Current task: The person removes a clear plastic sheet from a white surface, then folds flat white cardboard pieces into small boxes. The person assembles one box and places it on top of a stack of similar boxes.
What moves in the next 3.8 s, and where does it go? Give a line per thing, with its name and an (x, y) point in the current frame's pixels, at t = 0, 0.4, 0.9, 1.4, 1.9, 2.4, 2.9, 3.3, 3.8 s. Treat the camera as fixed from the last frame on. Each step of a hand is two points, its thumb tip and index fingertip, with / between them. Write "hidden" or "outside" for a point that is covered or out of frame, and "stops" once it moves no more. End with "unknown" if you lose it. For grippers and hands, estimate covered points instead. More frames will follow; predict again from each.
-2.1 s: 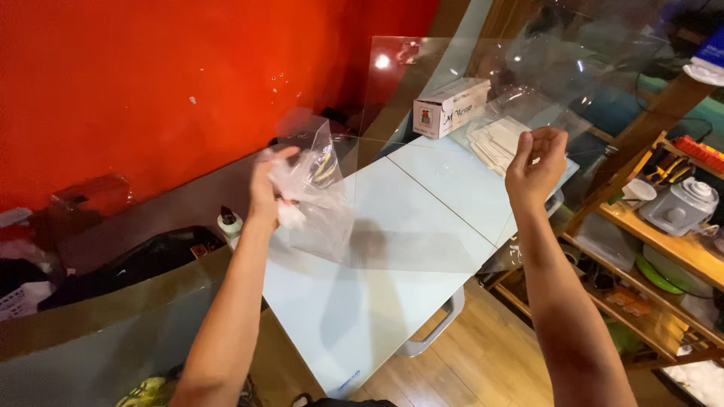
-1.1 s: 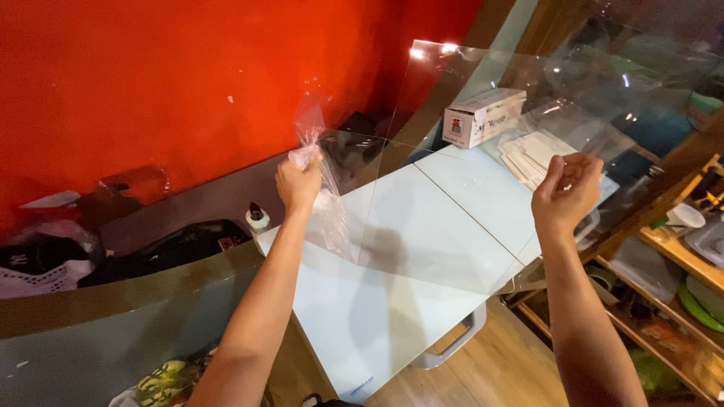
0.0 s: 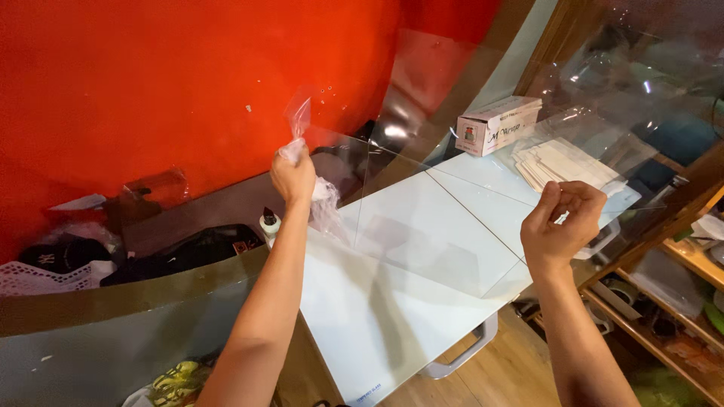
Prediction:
clear plastic sheet: (458, 181) (463, 175) (454, 173) (461, 185) (463, 192) (444, 189) (471, 227) (554, 248) (513, 234)
crumpled thin plastic film: (317, 187) (331, 172) (306, 164) (323, 185) (335, 194) (340, 190) (388, 200) (432, 210) (403, 202)
left hand: (305, 142)/(298, 141) (334, 125)/(326, 124) (286, 99)/(287, 132) (333, 138)/(324, 141) (337, 147)/(331, 156) (346, 137)/(333, 161) (414, 147)/(375, 174) (449, 139)/(457, 121) (388, 138)/(397, 120)
right hand: (551, 182)/(564, 191) (545, 187)/(562, 192) (554, 188)/(572, 194) (554, 192)/(570, 198) (552, 207)/(568, 213) (546, 202)/(570, 200) (447, 170)/(487, 105) (477, 144)/(489, 135) (498, 133)/(512, 112)

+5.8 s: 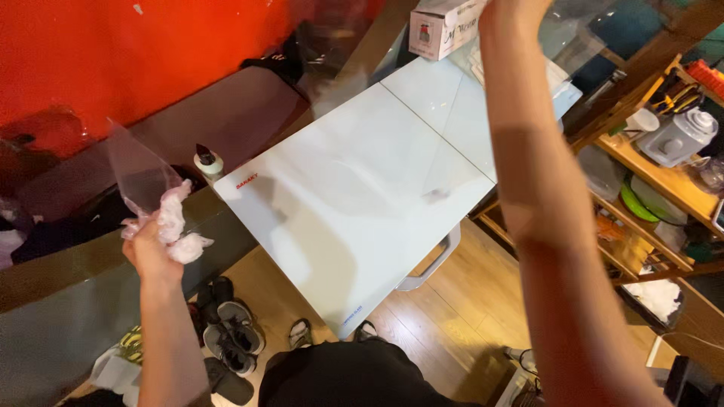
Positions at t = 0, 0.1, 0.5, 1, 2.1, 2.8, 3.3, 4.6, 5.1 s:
clear plastic sheet: hidden (384, 130) (354, 185) (379, 170) stops
crumpled thin plastic film: (167, 215) (170, 218) (197, 216) (259, 181) (374, 205) (423, 243) hidden hidden hidden
left hand: (159, 212)/(148, 210) (160, 215)/(152, 209) (185, 214)/(179, 206) (266, 197)/(255, 174) (297, 201)/(348, 196) (416, 223)/(412, 226) (588, 317)/(589, 301) (562, 301)/(553, 300) (490, 259)/(485, 256)

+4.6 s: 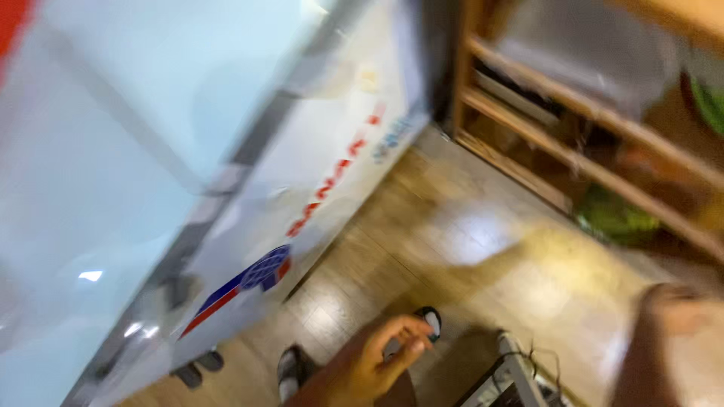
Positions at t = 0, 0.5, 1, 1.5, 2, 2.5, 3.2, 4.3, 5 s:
clear plastic sheet: (57, 271) (57, 271) (57, 271) outside outside outside outside (1, 298) (4, 337)
left hand: (413, 348)/(416, 334) (72, 385)/(90, 368) (76, 370)/(100, 350) outside outside outside outside outside outside
right hand: (643, 254)/(657, 256) (243, 271)/(245, 262) (209, 269)/(218, 252) outside outside outside outside (89, 328)/(108, 302) outside/(17, 319)

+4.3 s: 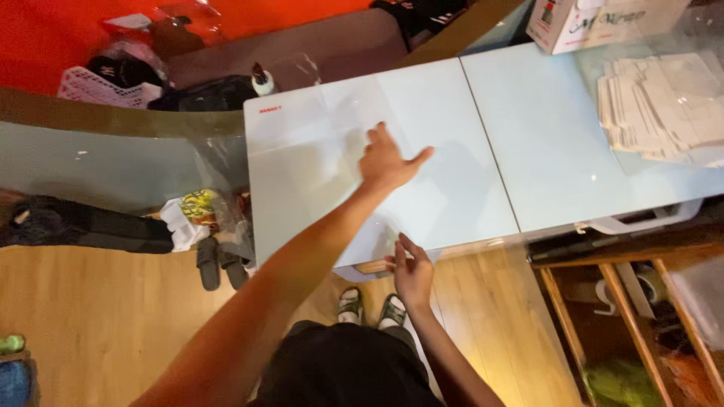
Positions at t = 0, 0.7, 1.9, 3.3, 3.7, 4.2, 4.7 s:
clear plastic sheet: (328, 181) (316, 203) (309, 200) (310, 202) (311, 200) (317, 197) (303, 217)
left hand: (424, 155)/(377, 126) (352, 194)/(352, 188) (386, 202)/(388, 216) (369, 207)/(370, 211) (375, 156)/(361, 146) (357, 169)/(356, 173) (356, 168)/(362, 172)
right hand: (398, 246)/(401, 236) (389, 223)/(390, 220) (390, 209)/(398, 218) (373, 216)/(382, 215) (386, 203)/(386, 204) (370, 99)/(369, 95) (364, 160)/(366, 161)

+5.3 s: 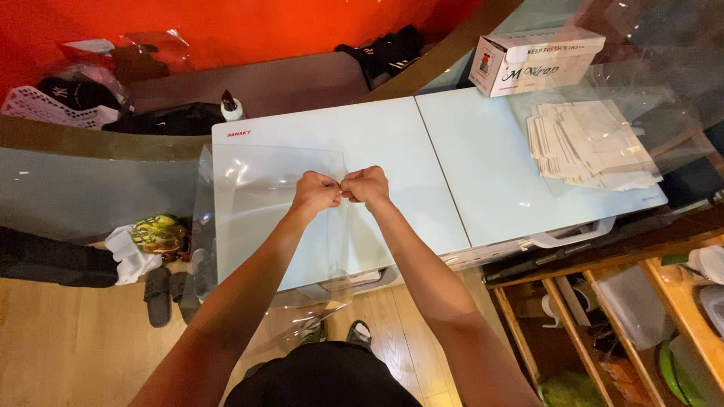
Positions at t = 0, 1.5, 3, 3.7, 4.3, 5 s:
left hand: (336, 190)/(340, 191) (347, 208)/(348, 214) (345, 199)/(346, 201) (228, 152)/(221, 158) (217, 133)/(216, 142) (235, 184)/(236, 184)
right hand: (342, 185)/(348, 182) (361, 211)/(353, 222) (364, 210)/(361, 203) (229, 203)/(234, 203) (258, 212)/(259, 213) (241, 193)/(243, 193)

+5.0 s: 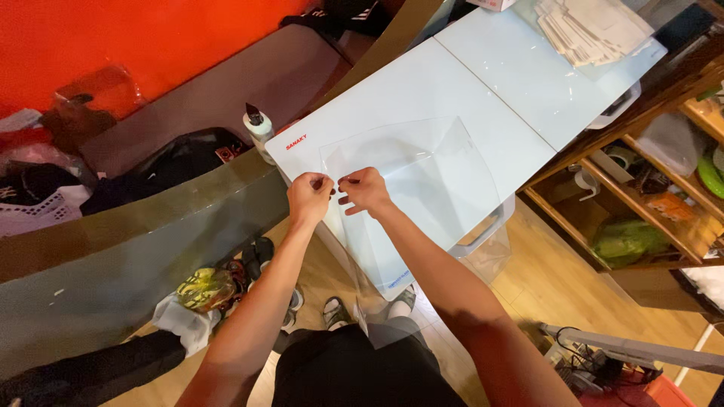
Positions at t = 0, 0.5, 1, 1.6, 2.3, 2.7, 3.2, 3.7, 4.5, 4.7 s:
left hand: (330, 180)/(326, 180) (332, 180)/(328, 178) (330, 179)/(329, 180) (336, 182)/(336, 170) (330, 184)/(335, 168) (329, 204)/(337, 178) (332, 310)/(334, 304) (332, 271)/(333, 268) (325, 242)/(327, 244) (326, 243)/(328, 247)
right hand: (343, 185)/(339, 186) (340, 187)/(337, 189) (338, 189)/(331, 193) (346, 174)/(343, 178) (346, 175)/(342, 178) (338, 176)/(343, 175) (342, 278)/(356, 261) (352, 258)/(348, 254) (335, 241)/(336, 250) (331, 239)/(334, 250)

